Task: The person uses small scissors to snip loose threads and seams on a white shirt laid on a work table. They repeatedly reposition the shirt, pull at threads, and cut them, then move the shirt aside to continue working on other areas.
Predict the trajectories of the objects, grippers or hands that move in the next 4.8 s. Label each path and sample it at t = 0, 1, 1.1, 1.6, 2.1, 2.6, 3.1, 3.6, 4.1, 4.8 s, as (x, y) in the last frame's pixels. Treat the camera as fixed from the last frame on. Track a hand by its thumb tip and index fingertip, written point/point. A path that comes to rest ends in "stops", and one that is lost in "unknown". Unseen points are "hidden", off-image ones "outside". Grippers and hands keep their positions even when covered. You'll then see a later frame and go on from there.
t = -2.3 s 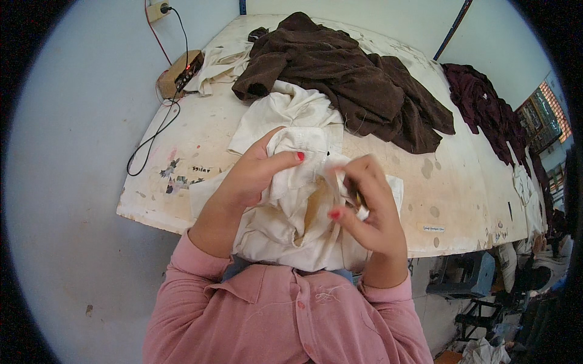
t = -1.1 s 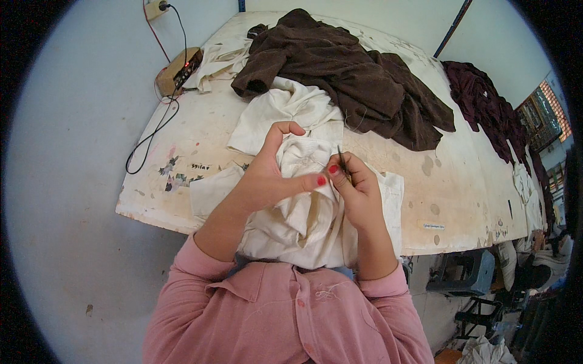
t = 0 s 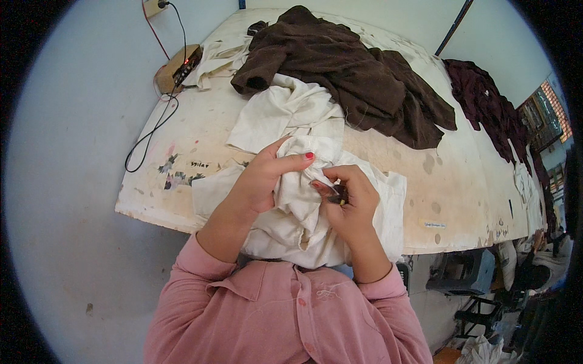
small black thread snips: (338, 193) (355, 175) (348, 171) (364, 167) (344, 175) (330, 167) (379, 191) (450, 140) (372, 174) (378, 140)
white shirt: (299, 207) (302, 204) (302, 205) (304, 202) (304, 203) (303, 202) (284, 185) (297, 184) (297, 185) (299, 189)
left hand: (308, 157)/(315, 139) (307, 158)/(308, 145) (307, 158)/(309, 146) (311, 162)/(314, 149) (308, 157)/(313, 147) (311, 159)/(314, 149) (254, 109)/(249, 97) (209, 104)/(211, 88) (296, 162)/(301, 145) (343, 162)/(345, 159)
right hand: (319, 186)/(326, 174) (346, 180)/(342, 160) (338, 177)/(343, 152) (336, 164)/(337, 156) (336, 182)/(339, 154) (336, 175)/(336, 153) (361, 198)/(386, 172) (421, 143)/(426, 132) (360, 178)/(370, 159) (365, 147)/(371, 129)

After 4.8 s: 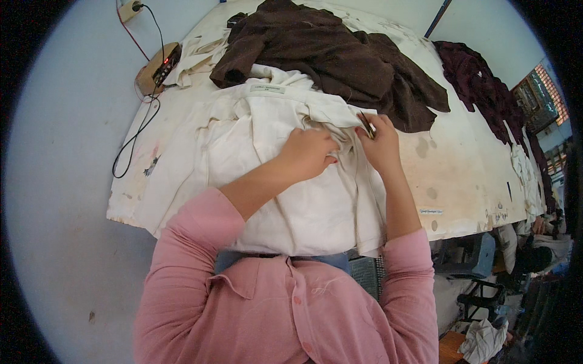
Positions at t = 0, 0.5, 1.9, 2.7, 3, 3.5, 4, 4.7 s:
small black thread snips: (367, 126) (357, 129) (361, 133) (364, 125) (362, 124) (345, 149) (349, 148) (314, 167)
white shirt: (287, 182) (289, 184) (283, 177) (282, 186) (283, 186) (277, 183) (279, 188) (272, 182)
left hand: (330, 152)/(333, 148) (315, 159)/(309, 145) (245, 84)/(255, 83) (302, 156)/(317, 142) (305, 147)/(311, 139) (296, 132)/(300, 131) (298, 154)/(284, 138) (287, 134)/(286, 126)
right hand: (354, 135)/(359, 115) (342, 133)/(340, 126) (341, 142)/(344, 143) (347, 129)/(346, 130) (352, 124)/(348, 122) (335, 162)/(343, 132) (325, 145)/(330, 136) (313, 147)/(292, 161)

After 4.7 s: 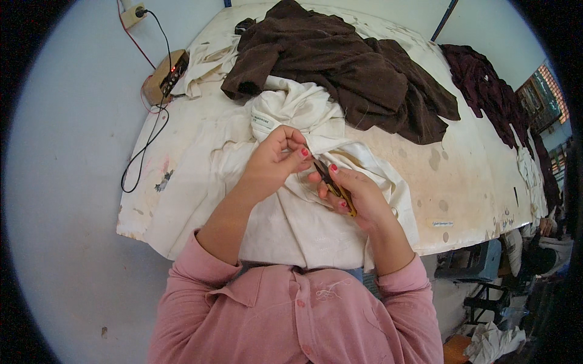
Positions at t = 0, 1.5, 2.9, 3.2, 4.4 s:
small black thread snips: (333, 185) (368, 159) (358, 178) (352, 204) (381, 170)
white shirt: (291, 200) (288, 200) (307, 199) (305, 201) (256, 203)
left hand: (306, 151)/(304, 142) (284, 142)/(277, 125) (319, 167)/(320, 161) (300, 171)/(306, 166) (164, 224)/(150, 212)
right hand: (333, 166)/(311, 179) (350, 163)/(355, 155) (343, 188)/(342, 183) (344, 217)/(334, 200) (369, 176)/(377, 153)

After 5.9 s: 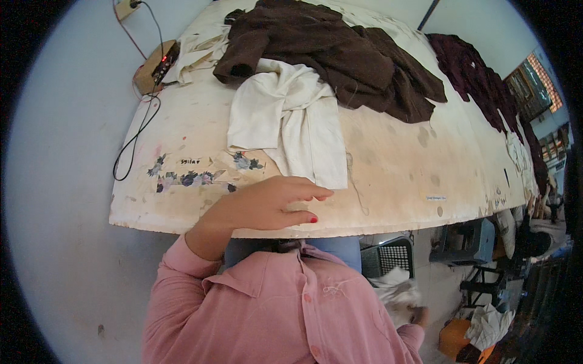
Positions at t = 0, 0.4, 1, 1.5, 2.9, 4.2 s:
small black thread snips: hidden hidden hidden (310, 109) (408, 155) (414, 197)
white shirt: (290, 118) (290, 118) (280, 119) (284, 124) (320, 142) (374, 152)
dark brown garment: (332, 55) (332, 55) (332, 55) (332, 55) (318, 45) (350, 35)
left hand: (311, 220)/(329, 194) (344, 269)/(365, 248) (234, 184)/(232, 159) (275, 181)/(265, 161) (278, 44)/(254, 46) (331, 124)/(344, 114)
right hand: (423, 290)/(425, 293) (469, 236)/(473, 238) (292, 112)/(302, 89) (305, 114)/(305, 102) (407, 159)/(401, 170) (406, 200)/(409, 181)

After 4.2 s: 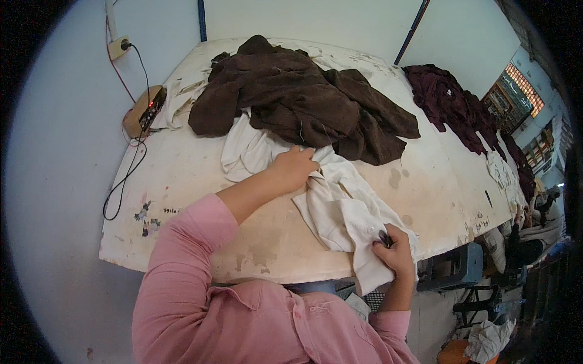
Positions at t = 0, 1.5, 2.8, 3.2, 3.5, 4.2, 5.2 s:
small black thread snips: (385, 239) hidden (375, 193) (409, 140) (437, 182) (294, 259) (289, 248)
white shirt: (342, 202) (312, 235) (230, 204) (263, 202) (278, 189) (244, 207) (239, 203)
left hand: (302, 176)/(314, 166) (234, 178)/(233, 176) (168, 158)/(163, 143) (174, 124)/(165, 107) (150, 156)/(147, 135) (226, 259)/(231, 241) (235, 233)/(223, 222)
right hand: (377, 243)/(379, 224) (457, 159)/(459, 152) (352, 204)/(354, 184) (402, 138)/(404, 129) (414, 180)/(418, 169) (293, 261)/(289, 243) (281, 250)/(278, 237)

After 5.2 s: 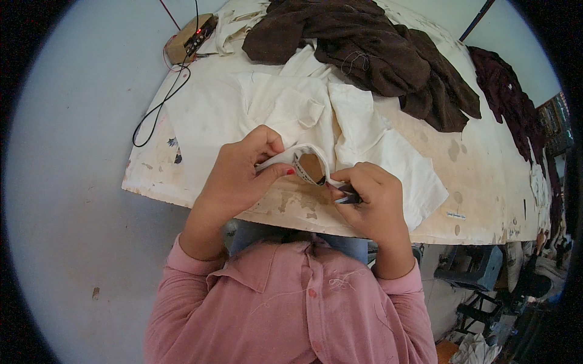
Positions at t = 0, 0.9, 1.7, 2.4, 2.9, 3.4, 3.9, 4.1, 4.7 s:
small black thread snips: (347, 194) hidden (341, 175) (337, 176) (337, 176) (347, 184) (346, 178) (338, 180) (334, 178)
left hand: (287, 166)/(276, 151) (316, 175)/(317, 135) (315, 173)/(321, 154) (316, 180)/(324, 152) (315, 183)/(324, 151) (322, 184)/(330, 153) (319, 180)/(325, 143) (315, 184)/(326, 149) (323, 185)/(331, 148)
right hand: (337, 194)/(338, 178) (337, 178)/(336, 159) (341, 186)/(341, 160) (344, 186)/(340, 160) (344, 185)/(335, 160) (333, 183)/(334, 166) (345, 193)/(351, 159) (345, 192)/(343, 163) (341, 189)/(339, 163)

